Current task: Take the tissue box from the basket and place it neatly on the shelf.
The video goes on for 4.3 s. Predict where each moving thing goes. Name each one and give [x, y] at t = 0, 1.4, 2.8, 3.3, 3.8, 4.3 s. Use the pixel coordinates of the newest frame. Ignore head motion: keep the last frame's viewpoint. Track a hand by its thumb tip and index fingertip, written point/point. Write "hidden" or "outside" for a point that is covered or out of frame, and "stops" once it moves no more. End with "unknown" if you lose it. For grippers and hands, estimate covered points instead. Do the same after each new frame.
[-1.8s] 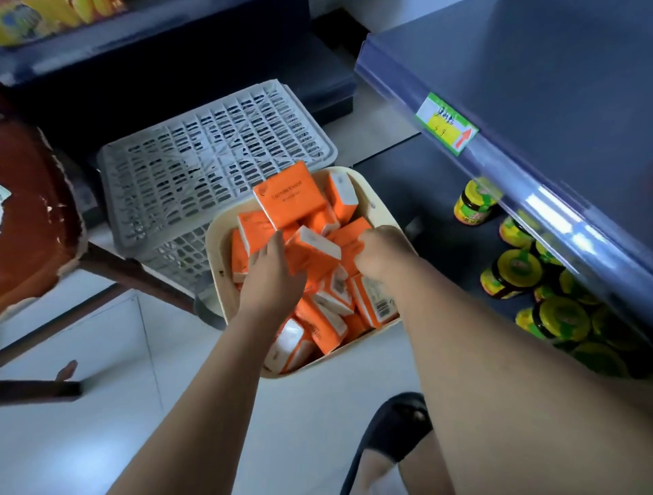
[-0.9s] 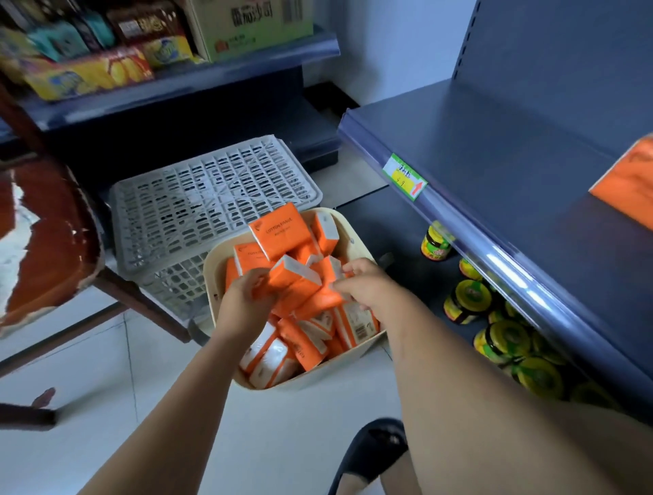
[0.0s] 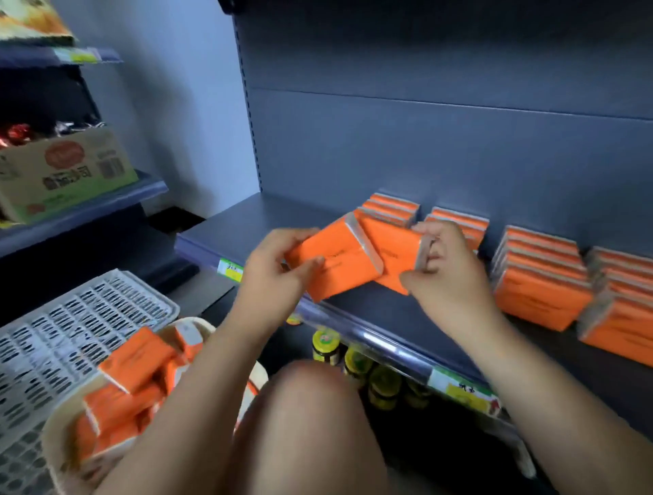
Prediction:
orange tissue pack: [335, 257] [370, 241] [369, 229] stops
orange tissue pack: [393, 255] [413, 292] [357, 251] stops
left hand: [318, 263]/[320, 238] [356, 253]/[356, 218] [343, 230]/[331, 247] [332, 230]/[322, 232] [163, 365]/[135, 348] [127, 474]/[101, 472]
right hand: [406, 282]/[406, 234] [442, 309]/[435, 273] [373, 281]/[380, 255] [377, 269]/[379, 257] [185, 351]/[201, 310] [169, 440]/[188, 433]

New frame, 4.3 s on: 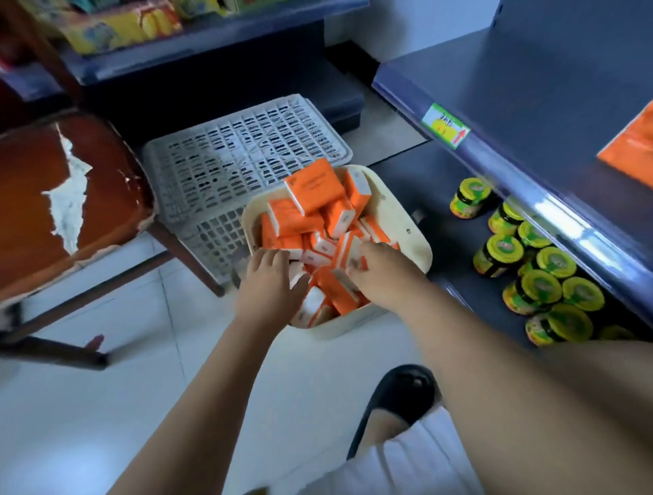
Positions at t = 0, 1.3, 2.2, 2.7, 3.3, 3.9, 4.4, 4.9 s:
orange tissue pack: hidden [327, 189] outside outside outside outside outside outside
orange tissue pack: hidden [400, 171] outside outside outside outside outside outside
left hand: [306, 277]/[286, 265] [307, 183]/[296, 177] outside outside outside outside outside outside
right hand: [345, 268]/[359, 270] [418, 181]/[423, 171] outside outside outside outside outside outside

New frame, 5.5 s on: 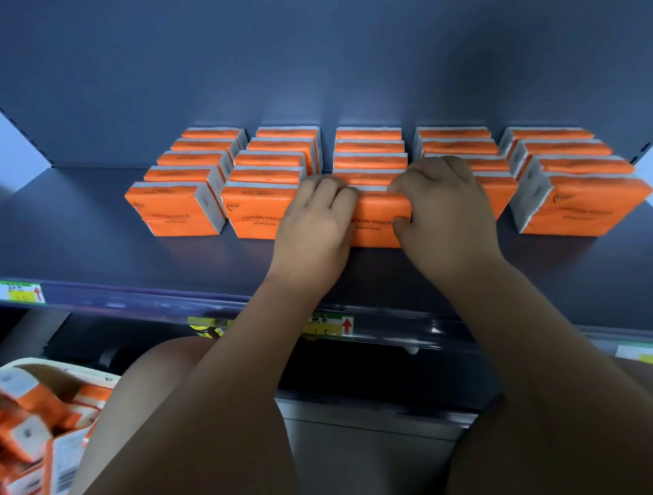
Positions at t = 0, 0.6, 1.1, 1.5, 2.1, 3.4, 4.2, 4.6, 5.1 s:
orange tissue pack: [377, 217] [361, 213] stops
orange tissue pack: hidden hidden hidden hidden hidden outside outside [319, 271] [410, 231]
orange tissue pack: hidden hidden hidden hidden hidden [13, 435] [87, 291] [388, 293] [527, 220]
left hand: [338, 220]/[344, 198] [350, 216]/[320, 179] [168, 291]/[96, 237] outside outside outside outside [276, 291]/[286, 233] [386, 191]/[382, 178]
right hand: [411, 221]/[403, 192] [374, 221]/[383, 165] [172, 269]/[201, 205] outside [39, 481]/[48, 451] [50, 413]/[41, 410] [98, 303]/[95, 286] [403, 238]/[375, 230] [531, 263]/[575, 173]

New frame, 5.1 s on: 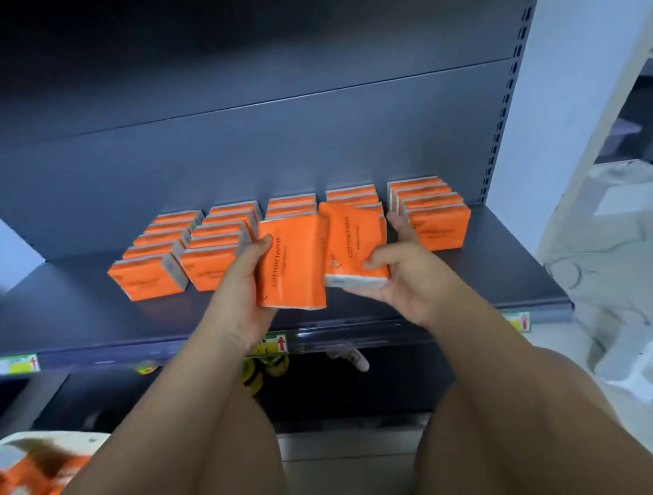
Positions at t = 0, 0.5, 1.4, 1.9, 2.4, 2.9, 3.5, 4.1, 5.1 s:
orange tissue pack: [292, 261] [371, 270] [367, 252] [373, 249] [366, 248] [359, 251] stops
orange tissue pack: [354, 243] [394, 294] [446, 273] [437, 273] [435, 274] [443, 251] [442, 244] [442, 241] [441, 238]
left hand: [270, 239]/[276, 231] [361, 236]/[370, 242] [375, 247]/[377, 228] [355, 259]/[377, 231] [358, 258]/[371, 234] [419, 273]/[431, 244] [419, 279]/[422, 238] [425, 277]/[438, 235] [428, 230]/[428, 218]
right hand: [363, 268]/[372, 213] [379, 292]/[376, 256] [472, 267]/[452, 245] [463, 266]/[446, 244] [459, 264]/[447, 246] [478, 246]/[481, 240] [458, 248]/[461, 243] [439, 246]/[447, 228] [451, 209]/[450, 215]

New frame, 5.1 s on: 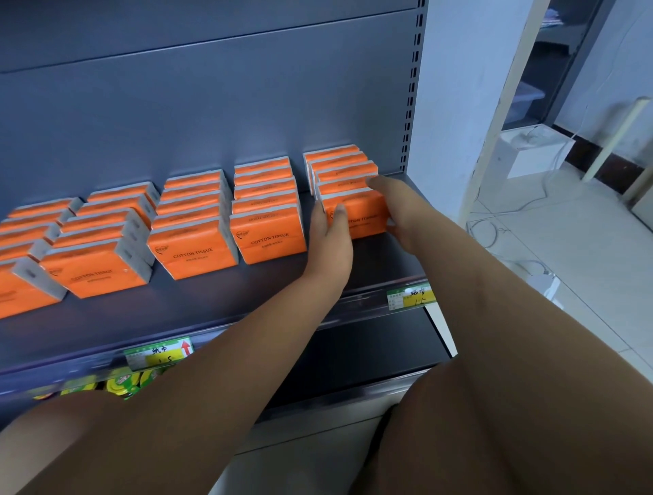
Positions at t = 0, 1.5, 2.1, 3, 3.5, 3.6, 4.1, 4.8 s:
orange tissue pack: hidden outside outside outside outside outside [126, 249] [250, 238]
orange tissue pack: hidden hidden outside outside outside outside [193, 247] [355, 249]
left hand: [339, 205]/[341, 191] outside outside outside outside outside [104, 268]/[82, 238] [237, 251]/[226, 221]
right hand: [363, 180]/[365, 187] outside outside outside outside outside [212, 280]/[200, 252] [391, 242]/[362, 222]

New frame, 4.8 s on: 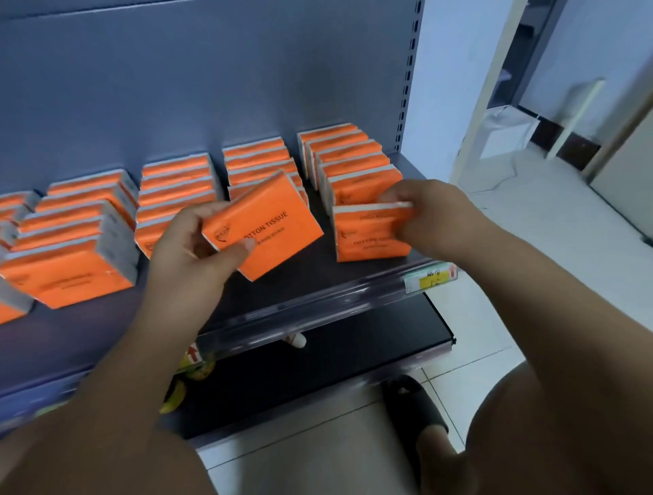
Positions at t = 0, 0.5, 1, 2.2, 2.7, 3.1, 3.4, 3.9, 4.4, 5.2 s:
orange tissue pack: [262, 226] [273, 248] [280, 260] [277, 238] [279, 231] [279, 231] [279, 235] [279, 235] hidden hidden
orange tissue pack: [371, 232] [365, 220] [366, 213] [379, 210] [379, 210] [379, 210] [379, 210] [379, 210] hidden hidden
left hand: [250, 241]/[236, 207] [258, 263]/[245, 225] [267, 269]/[250, 237] [257, 259]/[259, 235] [263, 256]/[270, 230] [259, 259]/[266, 240] [249, 270]/[246, 249] outside outside outside
right hand: [410, 223]/[377, 203] [399, 204]/[385, 184] [405, 202]/[393, 177] [316, 260]/[309, 248] [303, 263]/[310, 255] [302, 259]/[311, 257] [294, 251]/[315, 269] outside outside outside

